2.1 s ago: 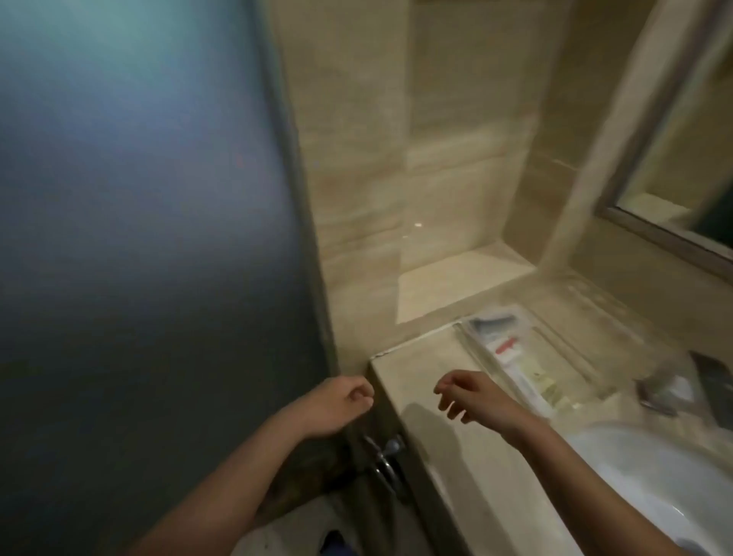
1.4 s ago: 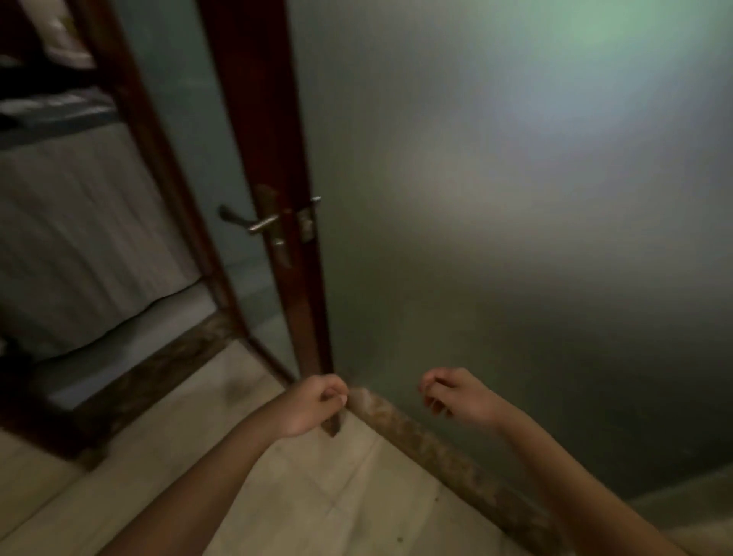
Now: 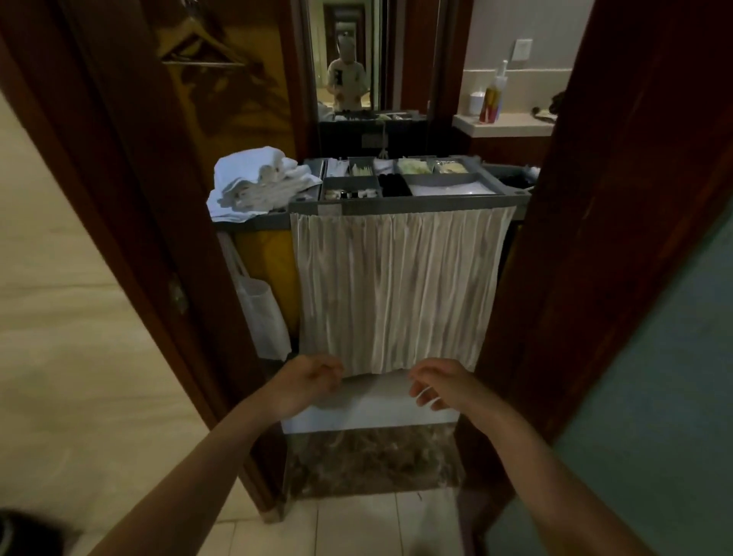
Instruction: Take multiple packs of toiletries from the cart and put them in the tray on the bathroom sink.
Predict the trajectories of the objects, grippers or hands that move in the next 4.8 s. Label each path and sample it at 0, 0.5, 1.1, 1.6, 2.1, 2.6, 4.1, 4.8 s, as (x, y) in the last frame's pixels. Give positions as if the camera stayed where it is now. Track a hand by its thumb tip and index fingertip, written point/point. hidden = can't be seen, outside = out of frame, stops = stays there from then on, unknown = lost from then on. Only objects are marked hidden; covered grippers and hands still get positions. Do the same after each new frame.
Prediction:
pale yellow striped toiletry packet: hidden hidden hidden (411, 175) (411, 175) (411, 175) (417, 159) (387, 140)
pale yellow striped toiletry packet: hidden hidden hidden (420, 169) (420, 169) (420, 169) (422, 161) (398, 148)
left hand: (346, 371)/(337, 385) (343, 250)/(348, 254) (383, 194)/(387, 196) (403, 161)/(407, 163) (407, 158)/(409, 157) (410, 164)/(409, 168) (414, 146)/(415, 149) (396, 138)/(396, 138)
right hand: (415, 372)/(408, 380) (396, 256)/(389, 259) (413, 199)/(410, 200) (431, 162)/(426, 165) (433, 159)/(430, 159) (424, 163)/(423, 158) (420, 154)/(424, 150) (397, 139)/(397, 142)

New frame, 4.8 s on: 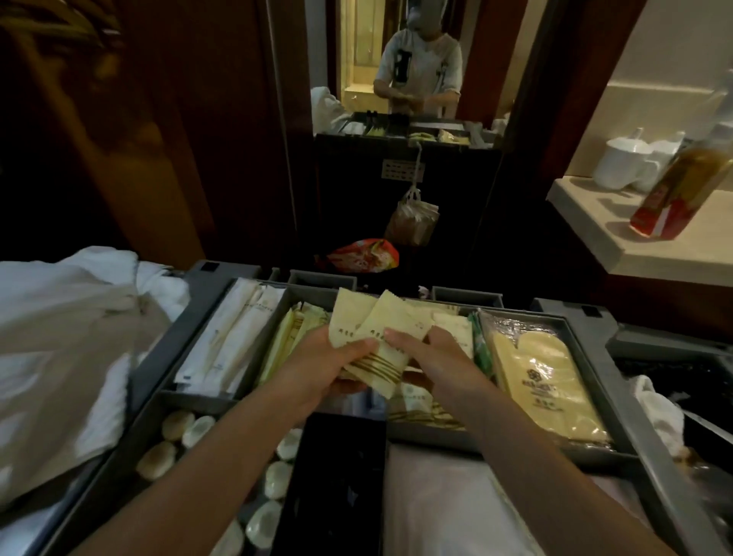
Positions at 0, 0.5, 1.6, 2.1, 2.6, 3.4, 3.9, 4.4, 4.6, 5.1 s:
pale yellow striped toiletry packet: (350, 322) (228, 382) hidden hidden hidden hidden hidden hidden hidden hidden
pale yellow striped toiletry packet: (387, 340) (315, 355) hidden hidden hidden hidden hidden hidden hidden hidden
left hand: (375, 334)/(379, 331) (227, 371)/(238, 379) unknown
right hand: (382, 332)/(384, 331) (302, 342)/(300, 346) unknown

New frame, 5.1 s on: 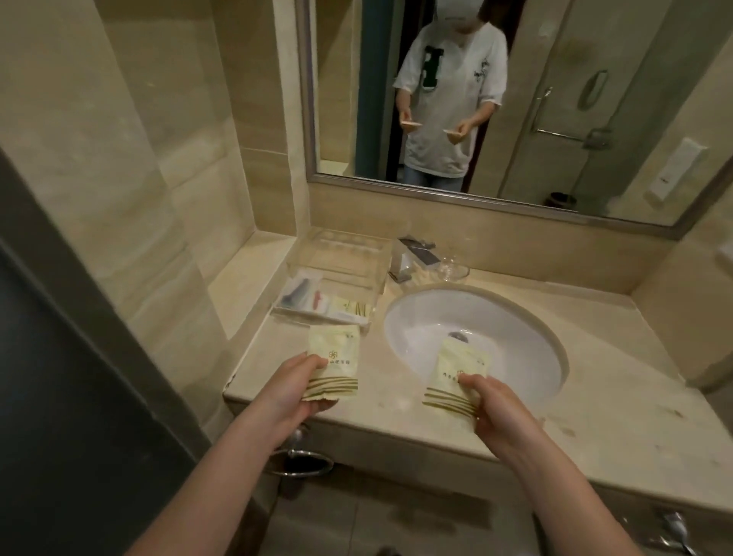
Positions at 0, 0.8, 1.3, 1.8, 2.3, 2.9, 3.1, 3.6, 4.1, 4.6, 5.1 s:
pale yellow striped toiletry packet: (333, 362) (335, 294) (347, 297) (341, 297) (343, 297) (351, 255) stops
pale yellow striped toiletry packet: (457, 376) (388, 290) (373, 295) (358, 294) (361, 301) (369, 258) stops
clear acrylic amenity tray: (325, 303) (325, 303) (325, 303) (325, 303) (325, 303) (325, 303) (328, 300) (327, 301) (334, 286) (339, 270) (342, 260)
left hand: (326, 362)/(337, 363) (330, 287)/(325, 284) (344, 291)/(335, 281) (342, 298)/(344, 284) (343, 297)/(345, 284) (313, 299)/(312, 293) (304, 310)/(300, 313) (310, 315)/(316, 315) (311, 301)/(315, 299) (319, 278)/(323, 284) (324, 272)/(327, 278)
right hand: (457, 380)/(451, 380) (390, 284)/(385, 282) (376, 290)/(379, 284) (360, 290)/(364, 277) (366, 312)/(374, 296) (364, 320)/(365, 308) (354, 325)/(359, 317) (361, 331)/(357, 324) (363, 316)/(361, 306) (361, 298)/(369, 266) (362, 292)/(370, 259)

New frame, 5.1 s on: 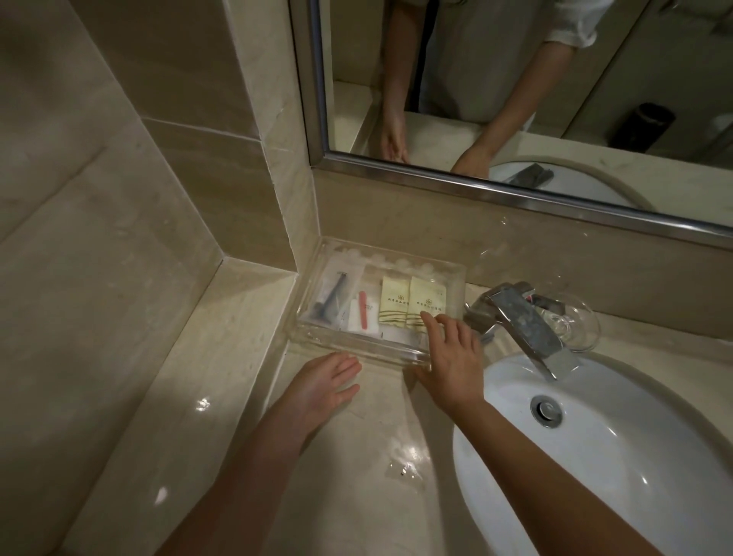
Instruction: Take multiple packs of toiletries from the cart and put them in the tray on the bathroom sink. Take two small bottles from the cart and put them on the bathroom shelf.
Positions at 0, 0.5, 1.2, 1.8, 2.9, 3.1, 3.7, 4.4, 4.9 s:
left hand: (348, 355)/(353, 355) (361, 422)/(364, 413) outside unknown
right hand: (414, 377)/(428, 320) (425, 417)/(427, 397) outside unknown

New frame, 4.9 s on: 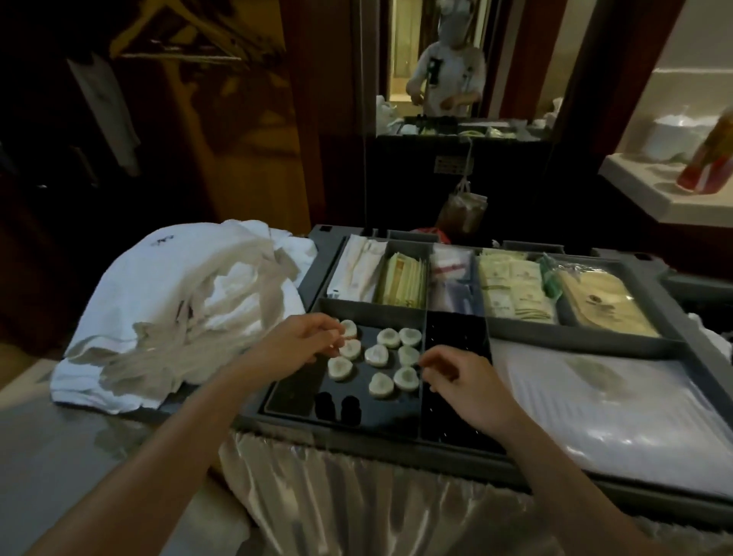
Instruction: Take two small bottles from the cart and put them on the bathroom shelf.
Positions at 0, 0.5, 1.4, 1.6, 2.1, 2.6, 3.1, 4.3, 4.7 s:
small white heart-shaped toiletry: (323, 345) (323, 345) hidden hidden (351, 328) (297, 310) (261, 361) hidden hidden
small white heart-shaped toiletry: (388, 338) (388, 338) (375, 339) (381, 320) (389, 309) (374, 304) (343, 316) hidden hidden
left hand: (335, 330)/(345, 331) (343, 318)/(350, 314) (354, 351)/(356, 330) (359, 350)/(358, 327) (365, 335)/(354, 330) (291, 290)/(312, 304) (253, 334)/(279, 350) unknown
right hand: (421, 368)/(414, 366) (376, 345)/(376, 333) (370, 347)/(372, 326) (373, 326)/(374, 306) (379, 305)/(381, 300) (365, 288)/(362, 301) (334, 305)/(329, 316) unknown

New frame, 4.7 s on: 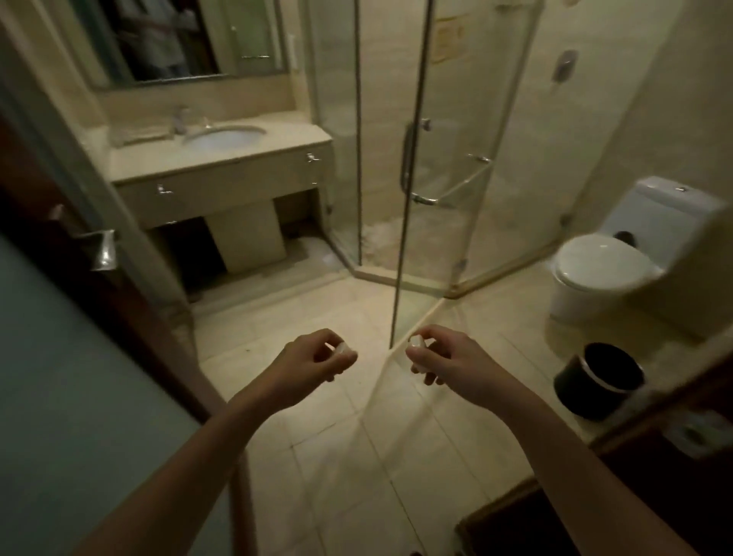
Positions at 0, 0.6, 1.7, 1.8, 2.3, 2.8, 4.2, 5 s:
small white heart-shaped toiletry: (342, 351) (293, 255) (241, 130) (238, 124) (204, 106) (197, 99) (210, 123) (207, 118)
small white heart-shaped toiletry: (417, 344) (350, 237) (285, 124) (280, 116) (241, 104) (226, 94) (215, 119) (214, 116)
left hand: (357, 350)/(349, 356) (309, 254)/(299, 251) (247, 126)/(243, 127) (244, 120)/(240, 122) (212, 101)/(207, 104) (201, 97)/(197, 97) (213, 121)/(207, 117) (211, 118)/(212, 121)
right hand: (407, 348)/(406, 350) (342, 239)/(342, 241) (280, 125)/(280, 127) (276, 118)/(276, 120) (238, 104)/(239, 107) (224, 95)/(224, 95) (214, 120)/(211, 118) (214, 115)/(214, 117)

